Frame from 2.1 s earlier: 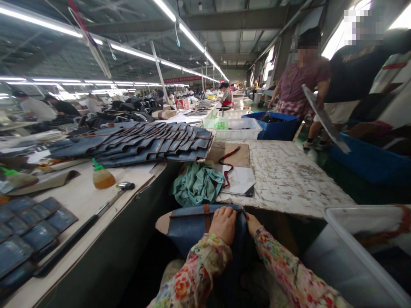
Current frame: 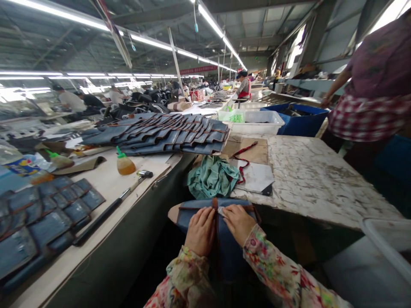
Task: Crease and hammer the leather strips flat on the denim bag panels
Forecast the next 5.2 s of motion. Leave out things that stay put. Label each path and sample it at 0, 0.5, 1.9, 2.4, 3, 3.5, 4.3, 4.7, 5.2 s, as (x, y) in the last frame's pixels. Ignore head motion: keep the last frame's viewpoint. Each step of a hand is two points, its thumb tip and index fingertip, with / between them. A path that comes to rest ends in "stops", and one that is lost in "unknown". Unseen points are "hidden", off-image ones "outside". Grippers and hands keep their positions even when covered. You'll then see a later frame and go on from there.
blue denim panel with brown leather strips: (220, 233) (223, 237) (220, 232) (218, 235) (209, 237) (209, 238) (220, 239) (222, 238) (223, 237)
black-handled hammer: (117, 204) (117, 204) (117, 204) (117, 204) (117, 204) (117, 204) (117, 204) (122, 197) (189, 217)
small pale grey creasing tool: (221, 210) (223, 212) (218, 207) (211, 210) (190, 211) (178, 210) (219, 213) (229, 220) (238, 223)
left hand: (212, 223)/(216, 211) (215, 225)/(217, 213) (215, 222)/(218, 214) (202, 222)/(205, 210) (185, 221)/(188, 210) (175, 221)/(178, 212) (166, 217)/(168, 209) (120, 203)/(116, 209) (177, 240)/(180, 253)
right hand: (226, 217)/(220, 212) (229, 217)/(224, 213) (222, 211)/(218, 209) (216, 214)/(209, 211) (194, 215)/(188, 212) (182, 215)/(177, 214) (229, 219)/(217, 215) (237, 229)/(229, 220) (245, 230)/(236, 222)

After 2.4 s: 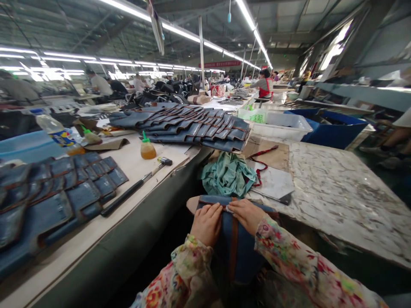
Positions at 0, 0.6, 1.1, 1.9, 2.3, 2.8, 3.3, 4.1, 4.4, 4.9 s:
blue denim panel with brown leather strips: (234, 234) (225, 234) (225, 236) (235, 239) (237, 238) (239, 237) (242, 235) (241, 235) (243, 234) (242, 229)
black-handled hammer: (139, 184) (139, 184) (139, 184) (139, 184) (145, 180) (210, 211) (216, 216) (223, 230) (236, 223) (261, 230)
small pale grey creasing tool: (229, 208) (207, 205) (195, 202) (236, 213) (247, 222) (257, 226) (261, 228) (262, 228) (264, 230) (267, 233)
left hand: (219, 218)/(222, 207) (202, 214)/(205, 204) (192, 212)/(194, 203) (184, 206)/(186, 199) (143, 185)/(139, 190) (198, 231)/(197, 244) (208, 238)/(203, 248) (209, 244)/(205, 248) (225, 240)/(221, 247) (248, 238)/(241, 243)
right hand: (234, 213)/(226, 209) (211, 209)/(204, 206) (199, 207)/(193, 205) (246, 221)/(234, 214) (255, 232)/(246, 222) (265, 236)/(255, 225) (269, 239)/(258, 226) (270, 239)/(259, 227) (273, 242)/(262, 228) (277, 246)/(264, 232)

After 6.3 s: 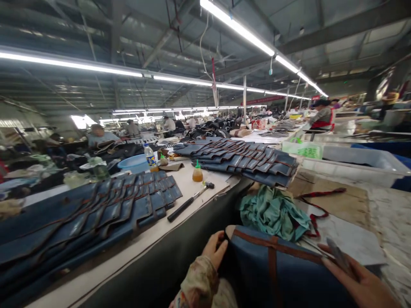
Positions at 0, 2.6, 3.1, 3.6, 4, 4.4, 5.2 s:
blue denim panel with brown leather strips: hidden hidden outside (285, 225) (252, 206) (253, 199) (274, 224)
small pale grey creasing tool: hidden hidden hidden hidden (309, 187) (313, 182) (327, 208)
left hand: (225, 240)/(224, 232) outside (191, 249)/(182, 228) (211, 182)/(205, 183) (199, 183)/(196, 184) (205, 183)/(203, 182) (222, 204)/(222, 202)

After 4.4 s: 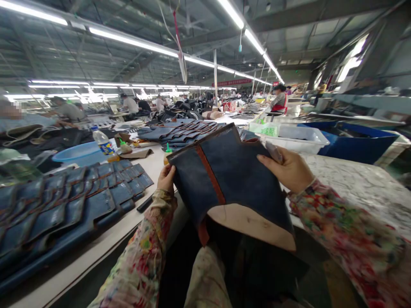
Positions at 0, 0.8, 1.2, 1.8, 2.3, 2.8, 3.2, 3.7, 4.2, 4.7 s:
blue denim panel with brown leather strips: (225, 175) (242, 195) (250, 242) (256, 241) (253, 237) (250, 232) (248, 231) (253, 236) (247, 236) (250, 239)
small pale grey creasing tool: (274, 152) (282, 173) (305, 210) (300, 250) (302, 259) (314, 252) (294, 226) (274, 221) (250, 214) (254, 218)
left hand: (176, 167)/(174, 166) (196, 185)/(196, 183) (217, 209)/(209, 198) (265, 229)/(270, 220) (269, 232)/(274, 224) (289, 236)/(292, 227) (290, 238)/(291, 229) (267, 227)/(271, 221) (241, 221)/(245, 213) (245, 230)/(248, 217)
right hand: (260, 159)/(263, 162) (273, 178)/(273, 179) (299, 208)/(301, 214) (303, 255)/(293, 243) (307, 264)/(293, 242) (308, 252)/(300, 237) (302, 233)/(293, 224) (280, 229)/(272, 222) (255, 221)/(249, 216) (260, 226)/(253, 219)

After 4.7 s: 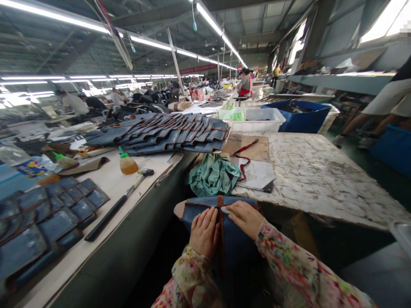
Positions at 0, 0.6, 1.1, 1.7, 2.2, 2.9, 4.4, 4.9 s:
black-handled hammer: (123, 200) (123, 200) (123, 200) (123, 200) (123, 200) (123, 200) hidden (140, 204)
small pale grey creasing tool: (225, 210) (220, 210) (222, 209) (219, 204) (209, 207) (182, 207) hidden hidden
left hand: (216, 225)/(219, 211) (212, 216)/(215, 209) (216, 219)/(220, 211) (213, 220)/(217, 209) (203, 218)/(206, 207) (182, 216)/(182, 207) unknown
right hand: (231, 216)/(224, 210) (226, 216)/(220, 212) (226, 213)/(221, 210) (225, 208)/(219, 205) (215, 212)/(208, 210) (187, 210)/(184, 212) unknown

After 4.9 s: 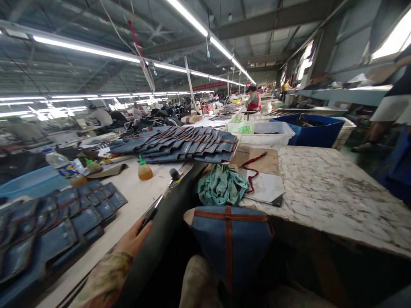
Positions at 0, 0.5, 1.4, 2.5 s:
black-handled hammer: (154, 208) (173, 217) (212, 235) (218, 230)
small pale grey creasing tool: hidden (263, 241) (262, 252) (264, 252)

